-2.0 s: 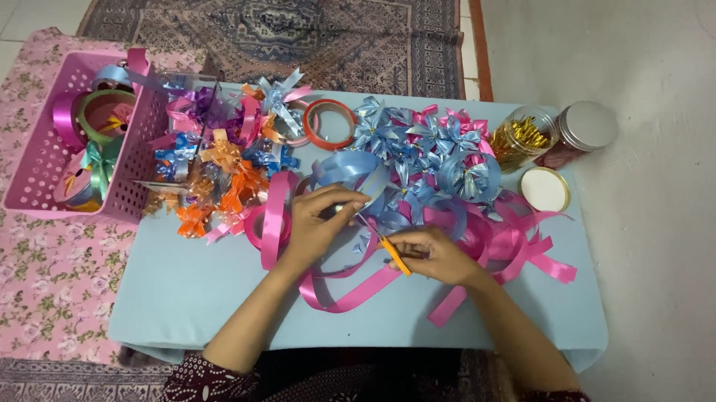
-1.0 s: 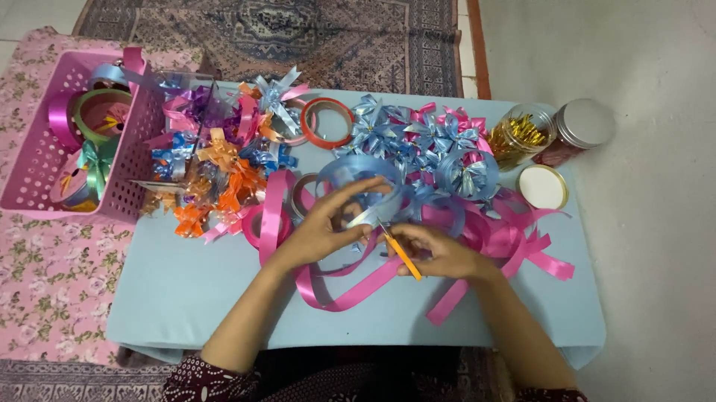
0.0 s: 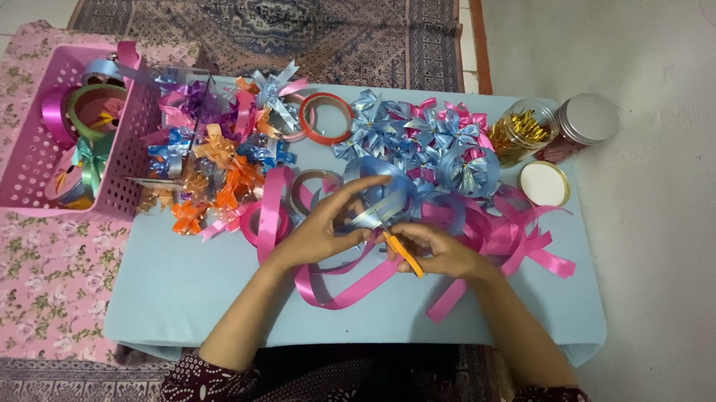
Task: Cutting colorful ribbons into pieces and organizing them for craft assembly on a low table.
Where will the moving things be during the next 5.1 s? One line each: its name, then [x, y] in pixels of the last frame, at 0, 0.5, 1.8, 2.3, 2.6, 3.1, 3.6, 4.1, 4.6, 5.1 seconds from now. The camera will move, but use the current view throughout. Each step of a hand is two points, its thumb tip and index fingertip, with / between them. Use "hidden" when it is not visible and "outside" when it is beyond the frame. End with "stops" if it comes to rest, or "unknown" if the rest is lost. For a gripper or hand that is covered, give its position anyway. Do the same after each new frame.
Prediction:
orange-handled scissors: [396, 245] [385, 240] [383, 239] [381, 238] [408, 206] [387, 243] stops
light blue ribbon strip: [383, 207] [382, 200] [382, 196] [378, 183] [365, 158] [333, 166] [373, 187] [374, 246] [390, 273] [339, 270]
left hand: [363, 230]/[375, 180] [367, 223]/[377, 208] [358, 223]/[372, 206] [355, 216]/[369, 199] [344, 198]/[351, 179] [328, 184]/[329, 166] [370, 224]/[384, 229] [351, 189]/[346, 185] [355, 203]/[330, 163] [365, 212]/[348, 144]
right hand: [395, 271]/[384, 242] [391, 263]/[382, 240] [392, 262]/[383, 237] [390, 261]/[386, 233] [413, 221]/[412, 197] [399, 228]/[389, 214] [398, 225]/[380, 202] [401, 304]/[396, 293] [380, 222]/[378, 218] [371, 229]/[375, 221]

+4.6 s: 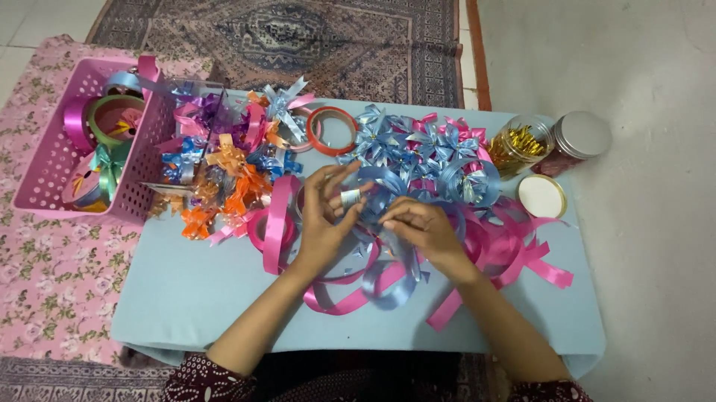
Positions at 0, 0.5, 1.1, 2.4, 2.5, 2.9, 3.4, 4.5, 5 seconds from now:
light blue ribbon strip: [394, 274] [345, 269] [349, 253] [353, 264] [355, 264] [355, 267] [356, 267] [414, 202] [417, 198]
left hand: [362, 206]/[339, 167] [371, 214]/[356, 150] [361, 223]/[386, 200] [381, 222]/[383, 228] [383, 223]/[386, 228] [381, 222]/[387, 230] [383, 232]/[390, 232] [358, 230]/[359, 236] [360, 228]/[354, 236]
right hand: [384, 225]/[383, 222] [376, 232]/[379, 224] [388, 223]/[391, 216] [392, 216]/[388, 206] [392, 215]/[389, 205] [393, 216]/[388, 209] [395, 216]/[392, 214] [490, 177]/[492, 176] [496, 172]/[497, 171]

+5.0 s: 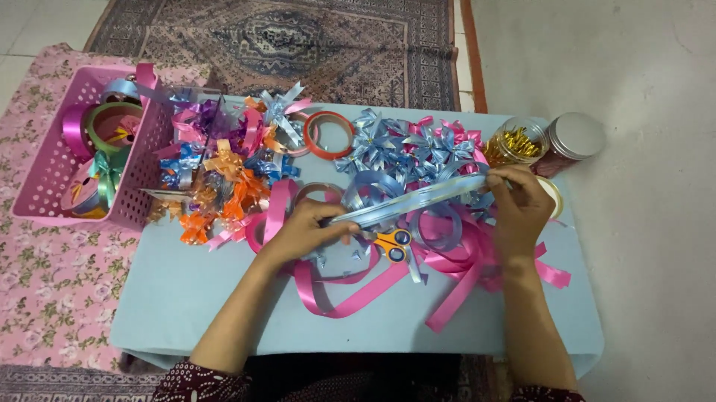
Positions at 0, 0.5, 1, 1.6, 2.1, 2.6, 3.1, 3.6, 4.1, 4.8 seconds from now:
light blue ribbon strip: [412, 200] [419, 193] [428, 189] [430, 182] [430, 182] [434, 181] [441, 187] [443, 186] [444, 187] [454, 195]
left hand: [356, 230]/[351, 238] [349, 223]/[347, 227] [344, 213]/[342, 220] [333, 208]/[333, 205] [330, 201]/[331, 199] [332, 204]/[333, 201] [342, 218]/[335, 212] [336, 211]/[338, 208] [340, 213]/[341, 202] [346, 236]/[362, 232]
right hand: [490, 173]/[491, 172] [511, 164]/[510, 163] [522, 163]/[523, 161] [535, 158]/[534, 158] [538, 163]/[539, 158] [539, 163]/[541, 157] [550, 161]/[555, 155] stops

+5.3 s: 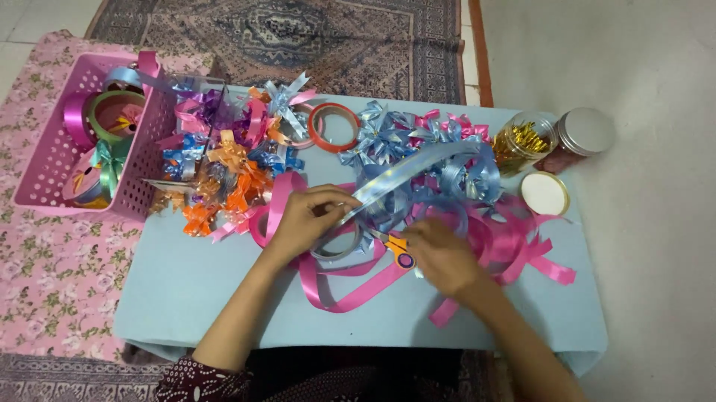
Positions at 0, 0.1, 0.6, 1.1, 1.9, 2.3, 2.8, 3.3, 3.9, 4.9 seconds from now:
orange-handled scissors: [396, 246] [393, 250] [393, 268] [385, 256] [380, 249] [381, 249] [381, 247] [388, 246] [392, 239] [407, 246]
light blue ribbon strip: [412, 168] [406, 168] [408, 173] [407, 176] [418, 180] [418, 179] [418, 177] [406, 171] [409, 176] [428, 212]
left hand: [348, 211]/[358, 206] [348, 211]/[357, 207] [345, 222]/[363, 208] [347, 230]/[367, 211] [351, 235]/[372, 216] [351, 235]/[369, 215] [349, 232]/[370, 215] [351, 214]/[360, 204] [348, 208]/[344, 167] [365, 228]/[365, 226]
right hand: [410, 246]/[400, 237] [399, 251]/[389, 239] [409, 287]/[392, 260] [393, 283]/[377, 251] [384, 272]/[369, 239] [388, 268]/[373, 234] [392, 264]/[376, 237] [400, 256]/[381, 228] [402, 253]/[387, 220] [410, 235]/[416, 230]

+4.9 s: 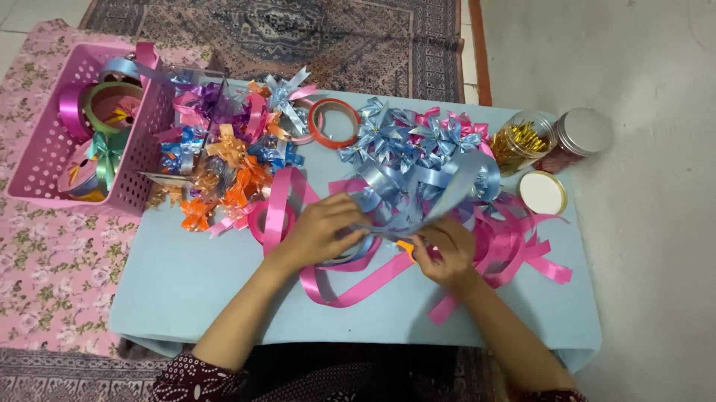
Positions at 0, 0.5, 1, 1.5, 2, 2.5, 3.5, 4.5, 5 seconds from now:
light blue ribbon strip: [431, 212] [387, 215] [394, 219] [416, 184] [417, 185] [390, 179] [344, 244] [377, 259] [363, 266]
light blue ribbon roll: [343, 245] [343, 245] [343, 245] [343, 245] [332, 227] stops
left hand: [369, 227]/[368, 225] [377, 240]/[370, 239] [366, 226]/[365, 221] [355, 204]/[358, 192] [341, 258]/[347, 238] [386, 213]/[391, 203] [298, 153]/[339, 156] [400, 234]/[400, 227] [392, 220]/[389, 244]
right hand: [413, 235]/[419, 230] [396, 233]/[393, 234] [412, 222]/[413, 223] [425, 219]/[421, 220] [429, 217]/[428, 217] [416, 216]/[410, 217] [385, 237]/[390, 231] [393, 222]/[395, 219] [402, 218]/[400, 204]

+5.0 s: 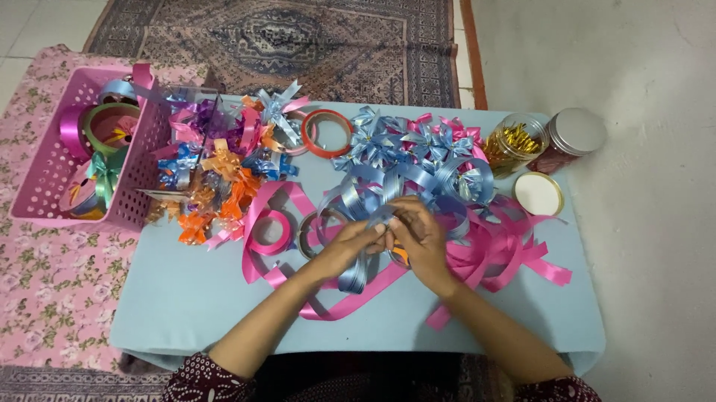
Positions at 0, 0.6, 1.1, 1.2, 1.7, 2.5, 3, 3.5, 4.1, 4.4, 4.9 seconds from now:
light blue ribbon strip: [356, 270] [361, 262] [376, 231] [376, 230] [373, 239] [363, 256] [366, 260] stops
left hand: [383, 222]/[381, 246] [384, 225]/[382, 214] [384, 227]/[383, 229] [384, 226]/[385, 230] [382, 224]/[381, 232] [381, 220]/[382, 229] [380, 222]/[380, 223] stops

